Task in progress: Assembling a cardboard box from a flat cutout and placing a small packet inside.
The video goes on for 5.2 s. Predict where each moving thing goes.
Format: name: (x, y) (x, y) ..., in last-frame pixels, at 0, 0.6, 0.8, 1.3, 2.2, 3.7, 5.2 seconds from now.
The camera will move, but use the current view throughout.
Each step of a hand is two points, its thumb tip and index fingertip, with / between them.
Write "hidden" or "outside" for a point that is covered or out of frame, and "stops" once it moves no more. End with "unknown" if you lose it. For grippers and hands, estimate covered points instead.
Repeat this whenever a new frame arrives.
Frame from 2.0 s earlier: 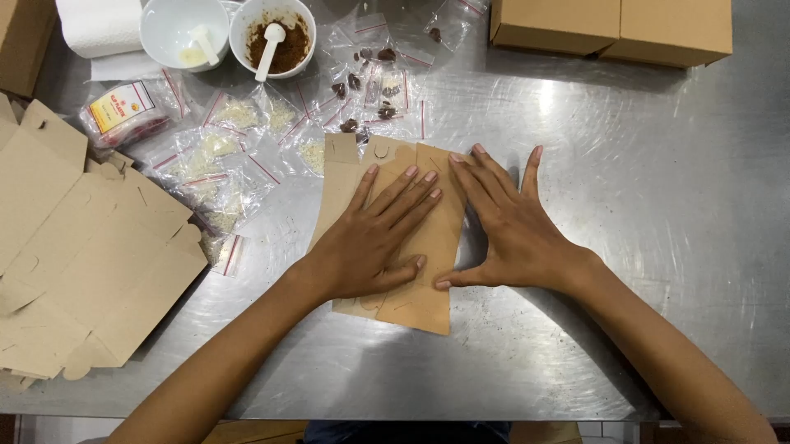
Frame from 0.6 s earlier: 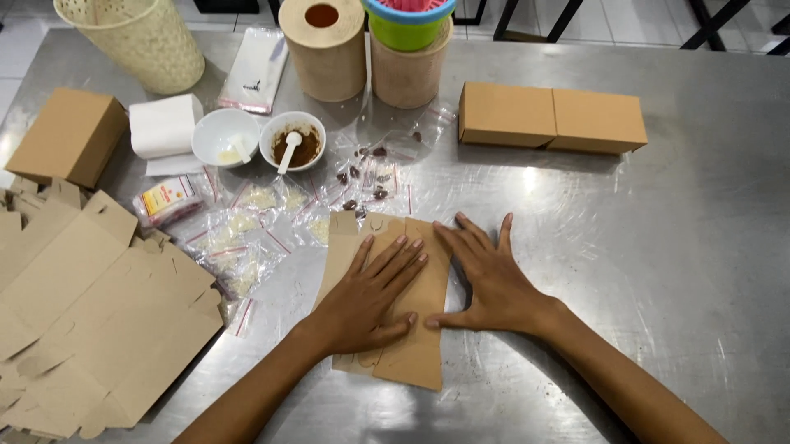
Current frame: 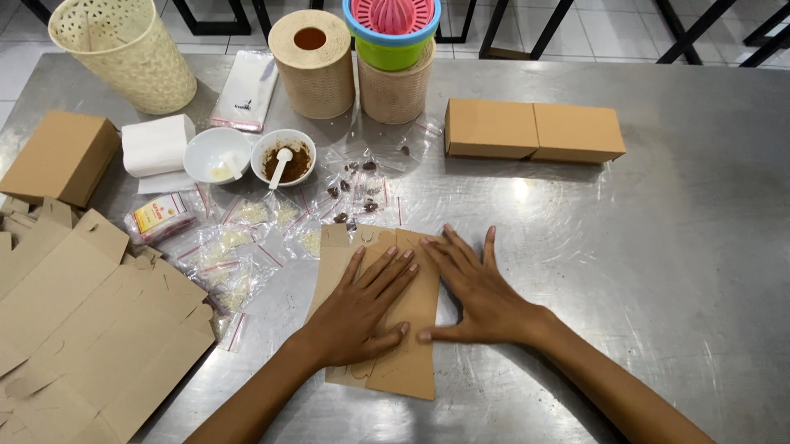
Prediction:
brown cardboard box cutout: (379, 308) (378, 308) (378, 307) (376, 304) (375, 306) (367, 306) (491, 322)
left hand: (408, 331)/(418, 269) (408, 329)/(420, 270) (408, 329)/(419, 271) (406, 327)/(417, 268) (331, 251)/(312, 238) (328, 269)/(316, 261) (436, 364)/(441, 283)
right hand: (418, 341)/(420, 240) (431, 274)/(424, 243) (434, 271)/(424, 241) (421, 331)/(418, 245) (433, 294)/(425, 239) (409, 324)/(403, 303) (507, 310)/(500, 303)

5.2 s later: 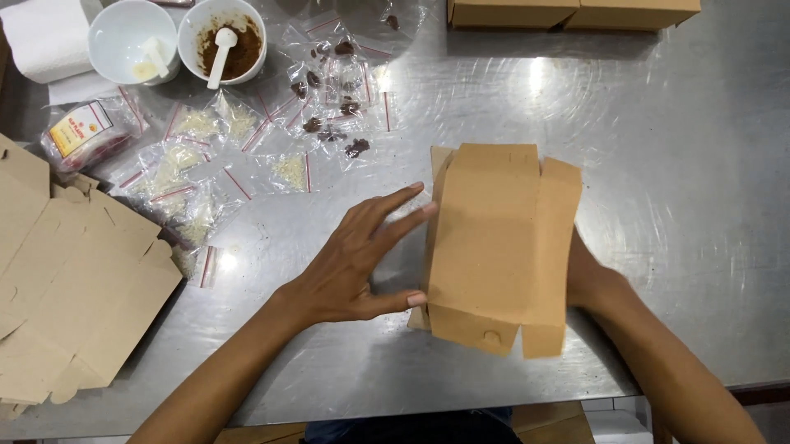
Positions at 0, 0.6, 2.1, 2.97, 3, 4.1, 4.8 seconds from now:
brown cardboard box cutout: (496, 247) (447, 240) (433, 251) stops
left hand: (429, 302)/(435, 207) (414, 286)/(416, 233) (378, 273)/(378, 168) (378, 269)/(375, 160) (379, 266)/(375, 160) (380, 259)/(378, 166) (376, 305)/(380, 180)
right hand: (514, 228)/(507, 220) (487, 231)/(468, 220) (433, 301)/(414, 239) stops

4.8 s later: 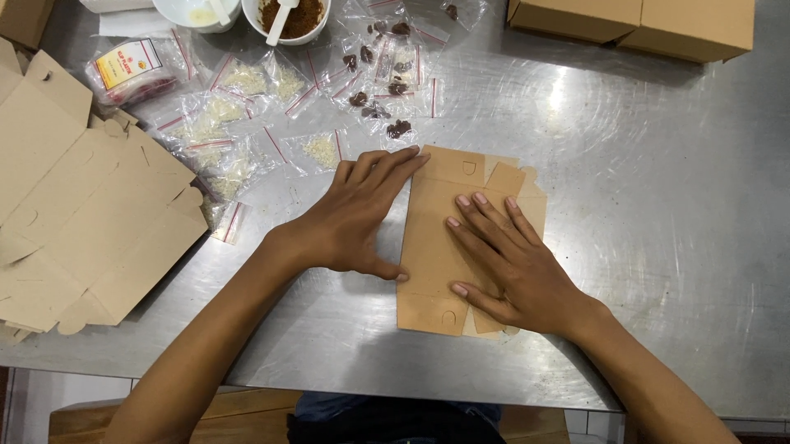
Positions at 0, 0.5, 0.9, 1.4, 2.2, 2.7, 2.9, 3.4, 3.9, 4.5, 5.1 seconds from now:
left hand: (400, 284)/(424, 160) (405, 268)/(421, 149) (409, 232)/(420, 141) (408, 191)/(419, 140) (408, 265)/(420, 152) (408, 292)/(425, 154) (411, 266)/(423, 143) (408, 207)/(417, 141) (412, 176)/(416, 138) (412, 250)/(425, 153) (413, 263)/(425, 153)

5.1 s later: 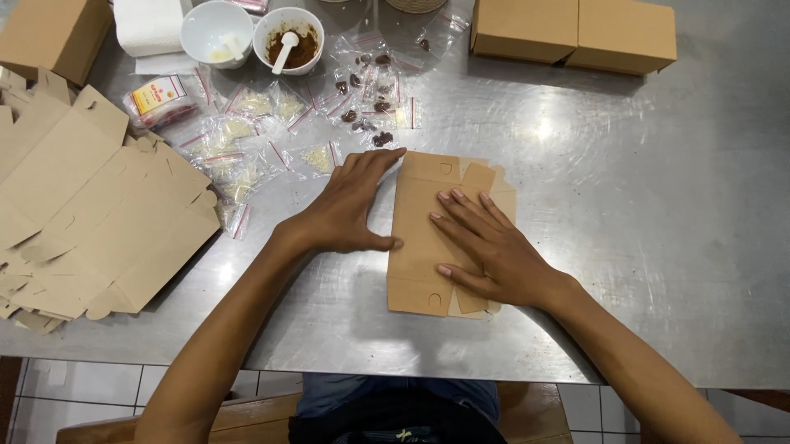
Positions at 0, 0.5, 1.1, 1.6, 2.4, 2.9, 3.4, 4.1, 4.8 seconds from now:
brown cardboard box cutout: (447, 234) (450, 234) (433, 234) (398, 224) (397, 213) (389, 198) (383, 193) (383, 188) (381, 184)
left hand: (397, 247)/(403, 151) (393, 192)/(401, 152) (379, 203)/(389, 124) (451, 315)/(464, 264) (453, 275)/(455, 267) (433, 235)/(437, 230) (440, 226)/(446, 226) (441, 227)/(449, 220) (442, 229)/(450, 207)
right hand: (441, 271)/(429, 219) (514, 206)/(505, 201) (444, 221)/(428, 170) (494, 219)/(461, 194) (540, 252)/(526, 229) (479, 244)/(483, 228) (466, 232)/(474, 233) (463, 230)/(471, 225) (465, 241)/(457, 192)

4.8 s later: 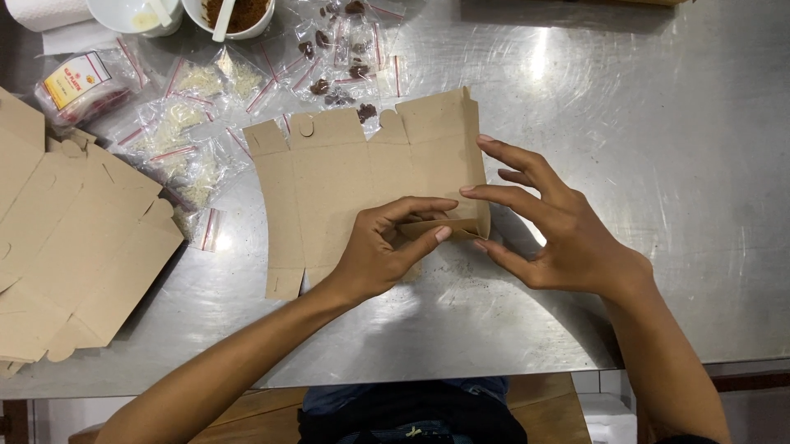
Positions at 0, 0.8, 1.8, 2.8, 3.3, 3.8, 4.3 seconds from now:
brown cardboard box cutout: (370, 185) (375, 189) (398, 206) (400, 213) (389, 217) stops
left hand: (447, 232)/(455, 204) (457, 252)/(461, 234) (457, 129)/(476, 103) (481, 128)/(475, 137) (494, 223)/(482, 214) (457, 283)/(417, 229) (469, 295)/(447, 251)
right hand: (476, 244)/(464, 193) (497, 210)/(516, 121) (526, 181)/(519, 124) (539, 178)/(516, 148) (511, 205)/(491, 196) (488, 273)/(481, 258) (493, 267)/(490, 255)

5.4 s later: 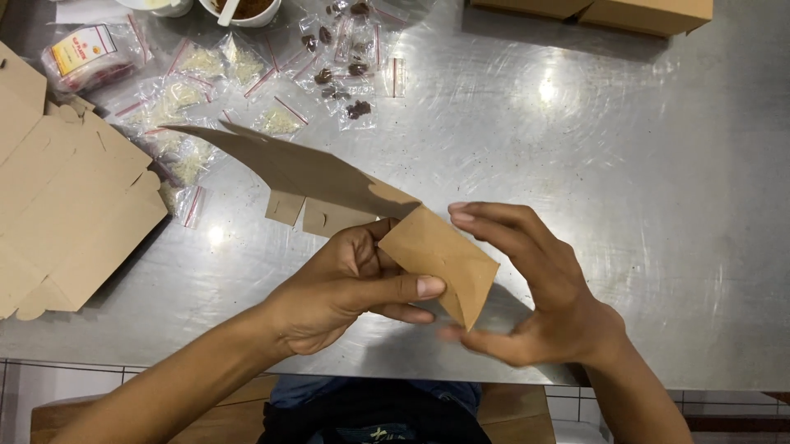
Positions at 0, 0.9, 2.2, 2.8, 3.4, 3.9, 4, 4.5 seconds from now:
brown cardboard box cutout: (377, 216) (401, 172) (399, 168) (416, 178) (418, 179) (411, 179) (405, 175) (432, 159)
left hand: (435, 290)/(447, 238) (456, 207)/(466, 157) (430, 171)/(446, 163) (444, 191)/(445, 173) (456, 203)/(457, 169) (457, 211)/(457, 183) (457, 211)/(458, 184) (461, 246)/(468, 253)
right hand: (439, 329)/(460, 221) (497, 214)/(490, 197) (468, 211)/(467, 190) (481, 207)/(495, 213) (485, 203)/(503, 197) (480, 202)/(492, 190) (477, 202)/(491, 188) (588, 164)/(526, 137)

